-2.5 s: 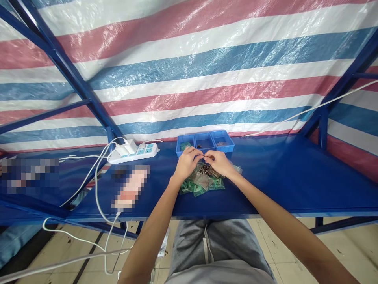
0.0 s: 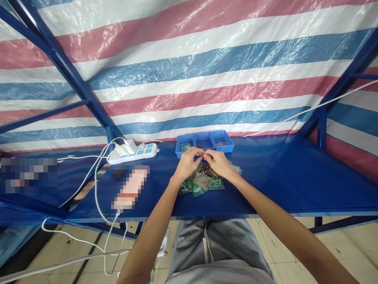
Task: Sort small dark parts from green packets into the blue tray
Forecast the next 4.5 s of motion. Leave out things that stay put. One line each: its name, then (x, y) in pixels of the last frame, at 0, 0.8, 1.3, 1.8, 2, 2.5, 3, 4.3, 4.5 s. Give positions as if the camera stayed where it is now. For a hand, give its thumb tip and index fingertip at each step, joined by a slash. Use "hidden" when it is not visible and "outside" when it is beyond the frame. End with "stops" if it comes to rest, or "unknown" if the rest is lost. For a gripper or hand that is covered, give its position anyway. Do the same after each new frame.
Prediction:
small clear plastic packet: (203, 155) (204, 155) (202, 154) (202, 153) (208, 147) (219, 144) hidden (218, 142) (218, 142)
left hand: (201, 157)/(205, 154) (202, 155)/(205, 151) (202, 152)/(202, 157) (202, 151)/(201, 160) (199, 151)/(200, 156) (195, 153)/(198, 150) (196, 149)/(198, 149) (196, 151)/(200, 150) (204, 154)/(204, 151)
right hand: (205, 155)/(203, 159) (206, 155)/(202, 158) (204, 157)/(203, 155) (204, 154)/(203, 153) (208, 144)/(207, 144) (222, 145)/(219, 142) (216, 148)/(215, 150) (212, 154)/(215, 158) (213, 148)/(216, 151)

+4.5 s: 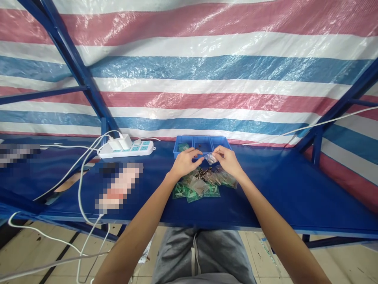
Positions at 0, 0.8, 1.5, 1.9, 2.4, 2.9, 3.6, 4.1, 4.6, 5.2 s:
small clear plastic packet: (210, 159) (204, 158) (206, 158) (207, 156) (203, 154) (204, 156) (206, 156) (217, 146) (220, 148) (220, 148)
right hand: (213, 153)/(215, 157) (205, 156)/(206, 159) (208, 155)/(207, 160) (208, 153)/(207, 159) (207, 155)/(206, 156) (205, 158)/(204, 160) (206, 155)/(206, 160) (220, 147)/(220, 143) (210, 161)/(208, 160) (218, 170)/(222, 166)

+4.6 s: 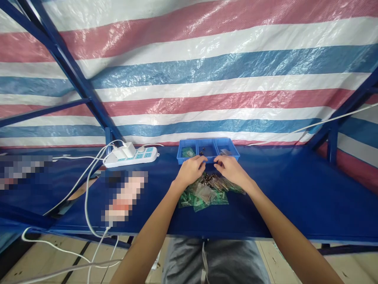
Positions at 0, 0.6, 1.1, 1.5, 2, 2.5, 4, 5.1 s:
small clear plastic packet: hidden (227, 169) (223, 167) (214, 164) (210, 163) (212, 161) stops
left hand: (204, 163)/(208, 162) (207, 165)/(211, 164) (207, 166)/(211, 165) (208, 167)/(214, 162) (207, 162)/(211, 163) (209, 162)/(211, 161) (213, 166)/(212, 159) (208, 162)/(211, 159)
right hand: (216, 165)/(214, 165) (225, 174)/(229, 170) (224, 171)/(221, 165) (215, 166)/(215, 155) (211, 161)/(209, 159) (215, 161)/(211, 162) (214, 161)/(213, 166) (219, 159)/(214, 156)

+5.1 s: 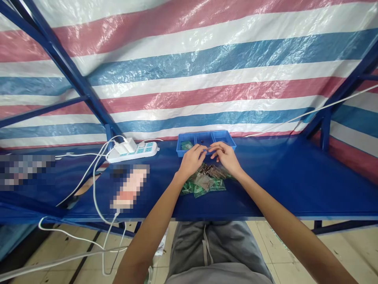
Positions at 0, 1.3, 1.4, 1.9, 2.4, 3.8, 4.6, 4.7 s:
small clear plastic packet: (208, 151) (206, 148) (210, 142) (221, 144) stops
left hand: (205, 153)/(207, 151) (201, 150)/(204, 146) (199, 149)/(201, 145) (196, 150)/(196, 148) (188, 182)/(189, 180) (205, 157)/(205, 157) (204, 156)/(207, 154) (204, 157)/(207, 153)
right hand: (214, 150)/(210, 148) (211, 151)/(209, 151) (215, 147)/(213, 147) (224, 147)/(221, 147) (224, 157)/(219, 157) (209, 155)/(206, 157) stops

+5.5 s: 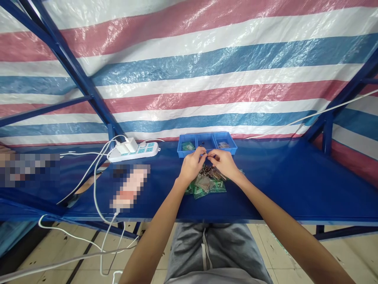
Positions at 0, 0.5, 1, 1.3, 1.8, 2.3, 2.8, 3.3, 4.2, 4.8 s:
small clear plastic packet: (207, 154) (208, 157) (208, 155) (208, 154) (209, 154) (209, 155) (207, 154) (207, 146) (224, 145) (224, 145)
left hand: (206, 156)/(207, 153) (206, 156)/(208, 154) (210, 156)/(210, 155) (208, 154)/(209, 154) (207, 156)/(211, 151) (206, 155)/(209, 155) (205, 155)/(209, 151) (197, 152)/(199, 150) (203, 163)/(202, 163) (203, 154)/(203, 156)
right hand: (209, 157)/(208, 159) (209, 158)/(208, 160) (208, 157)/(205, 156) (208, 156)/(206, 158) (208, 155)/(210, 157) (210, 155)/(210, 160) (208, 157)/(207, 159) (210, 145)/(210, 146) (209, 160)/(207, 163) (207, 159)/(206, 154)

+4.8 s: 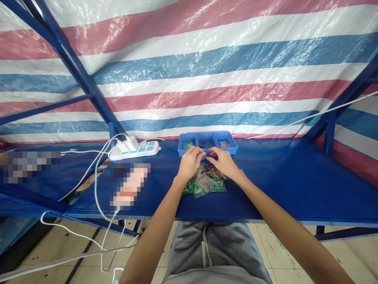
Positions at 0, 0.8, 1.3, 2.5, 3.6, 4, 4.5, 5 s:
small clear plastic packet: (207, 154) (208, 155) (208, 153) (207, 152) (204, 152) (207, 151) (225, 145) (224, 144)
left hand: (204, 153)/(204, 155) (203, 161)/(208, 153) (205, 154)/(207, 154) (207, 157)/(206, 154) (204, 155)/(203, 154) (204, 153)/(204, 150) (199, 156)/(204, 153) (198, 158)/(204, 156)
right hand: (208, 158)/(207, 153) (212, 151)/(211, 151) (213, 153)/(209, 152) (209, 153)/(208, 157) (211, 157)/(204, 152) (209, 153)/(210, 156) (230, 141)/(229, 140) (208, 165)/(206, 166)

